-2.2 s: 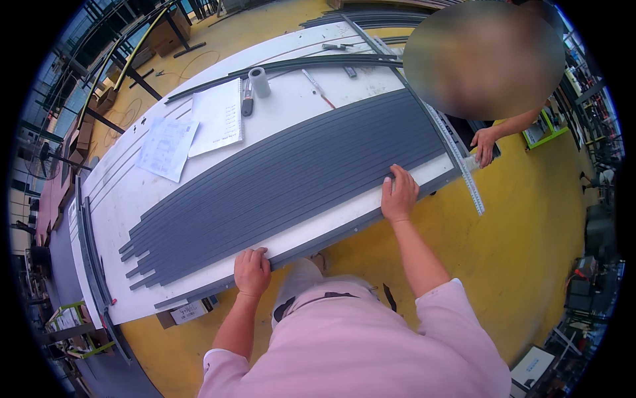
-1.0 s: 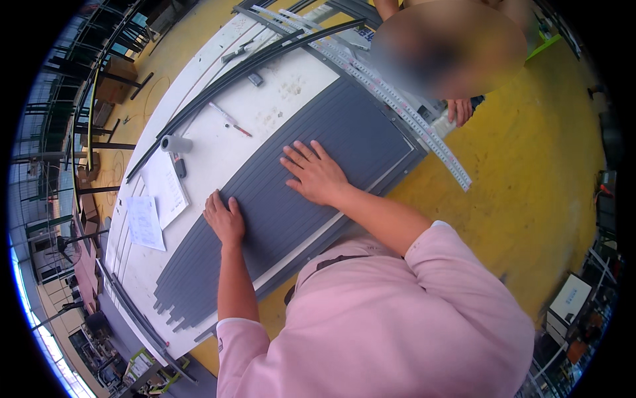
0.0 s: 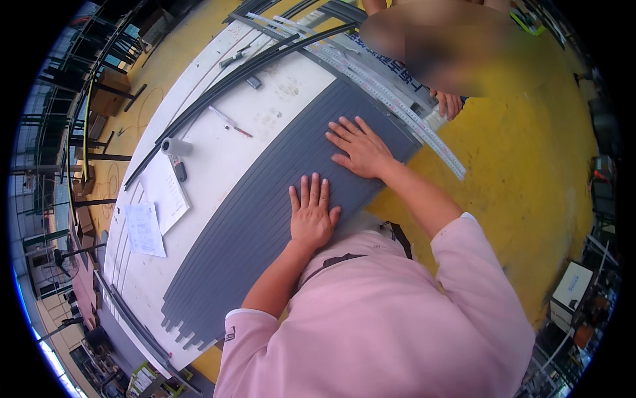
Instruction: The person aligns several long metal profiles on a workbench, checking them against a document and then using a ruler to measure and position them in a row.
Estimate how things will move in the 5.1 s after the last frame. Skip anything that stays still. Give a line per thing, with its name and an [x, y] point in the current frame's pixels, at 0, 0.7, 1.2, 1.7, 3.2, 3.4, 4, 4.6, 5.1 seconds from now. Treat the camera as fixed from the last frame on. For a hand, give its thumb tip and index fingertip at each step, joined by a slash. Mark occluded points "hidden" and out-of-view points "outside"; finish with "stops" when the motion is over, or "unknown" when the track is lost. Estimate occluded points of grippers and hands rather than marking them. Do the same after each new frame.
row of long gray profiles: [286, 209] [291, 208] [265, 226] [249, 249] stops
long gray profile strip: [306, 232] [309, 232] [293, 247] [279, 260] [279, 260] [279, 260] [279, 260] [273, 273] [256, 278]
shorter gray profile strip: [249, 173] [250, 178] [242, 183] [220, 206] stops
left hand: [336, 210]/[323, 182] [263, 202]/[239, 192] [299, 172]/[268, 160] [238, 252]/[217, 249] [202, 342]/[201, 335] [204, 344]/[205, 334] [201, 345]/[203, 336] [201, 344]/[204, 335] [196, 349]/[199, 342]
right hand: [335, 157]/[331, 132] [306, 130]/[303, 106] [323, 136]/[318, 115] [325, 130]/[313, 115] [270, 250]/[266, 234] [249, 278]/[244, 262] [229, 322]/[222, 311] [229, 326]/[224, 316] [225, 326]/[214, 319]

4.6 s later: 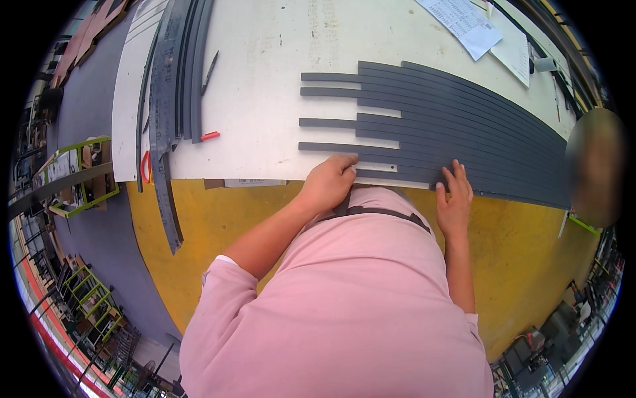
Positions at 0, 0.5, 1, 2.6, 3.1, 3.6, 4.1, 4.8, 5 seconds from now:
long gray profile strip: [459, 173] [461, 164] [462, 153] [455, 92] [446, 65] [449, 66] stops
shorter gray profile strip: [497, 99] [497, 99] [497, 99] [497, 99] [497, 99] [497, 99] [470, 87] [477, 121] [469, 166]
left hand: [350, 170]/[354, 160] [351, 171]/[356, 165] [334, 128]/[326, 135] [363, 75]/[354, 80] [349, 41]/[340, 47] [378, 56]/[368, 58] [400, 63]/[385, 71] [386, 108]/[377, 114] [374, 159]/[365, 163]
right hand: [441, 185]/[445, 169] [452, 183]/[454, 164] [468, 163]/[465, 145] [442, 98]/[436, 83] [438, 66]/[433, 57] [447, 66]/[443, 58] [454, 86]/[453, 77] [488, 135]/[485, 119] [473, 176]/[471, 163]

